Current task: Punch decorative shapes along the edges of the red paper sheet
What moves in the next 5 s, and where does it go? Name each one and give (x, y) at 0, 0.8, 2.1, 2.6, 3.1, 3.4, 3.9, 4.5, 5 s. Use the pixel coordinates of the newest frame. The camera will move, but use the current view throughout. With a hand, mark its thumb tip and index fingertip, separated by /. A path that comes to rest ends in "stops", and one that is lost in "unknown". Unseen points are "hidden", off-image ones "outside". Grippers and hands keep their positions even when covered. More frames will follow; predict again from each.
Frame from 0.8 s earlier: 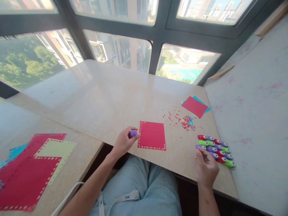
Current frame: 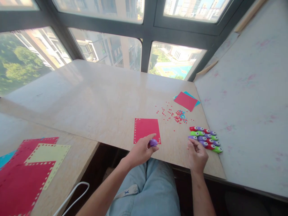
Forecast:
purple craft punch: (153, 143) (170, 149) (181, 159) (181, 158) (182, 162) (184, 164) (181, 163) (187, 165) (197, 174)
left hand: (158, 147)/(157, 135) (168, 155)/(175, 146) (181, 154)/(182, 155) (177, 153)/(179, 157) (179, 159)/(179, 163) (184, 161)/(184, 166) (179, 153)/(182, 160) (184, 155)/(189, 165) (195, 164)/(199, 173)
right hand: (189, 141)/(190, 139) (170, 152)/(170, 143) (186, 154)/(180, 153) (185, 153)/(178, 150) (184, 156)/(176, 151) (187, 158)/(178, 153) (184, 156)/(174, 152) (190, 162)/(183, 155) (201, 167)/(192, 165)

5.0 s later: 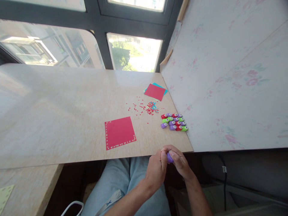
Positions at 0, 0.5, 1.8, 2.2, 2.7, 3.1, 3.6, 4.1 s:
purple craft punch: (170, 158) (178, 165) (187, 138) stops
purple craft punch: (164, 125) (164, 125) (164, 125) (164, 125) (164, 125) (164, 125) (149, 128) (141, 123)
left hand: (164, 151)/(171, 156) (171, 161)/(169, 166) (163, 165)/(158, 173) (157, 170)/(153, 177) (148, 168)/(142, 177) (115, 139)/(115, 144) (124, 125)/(122, 118) (123, 125)/(121, 120)
right hand: (170, 151)/(163, 152) (173, 155)/(167, 158) (187, 142)/(190, 136) unknown

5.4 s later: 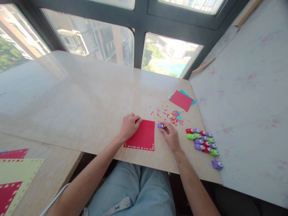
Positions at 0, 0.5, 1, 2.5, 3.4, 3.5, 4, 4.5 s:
right hand: (161, 128)/(160, 123) (161, 124)/(158, 119) (162, 124)/(158, 120) (162, 125)/(158, 119) (158, 126)/(156, 120) (159, 126)/(155, 121) (158, 125)/(155, 122) (163, 120)/(164, 119)

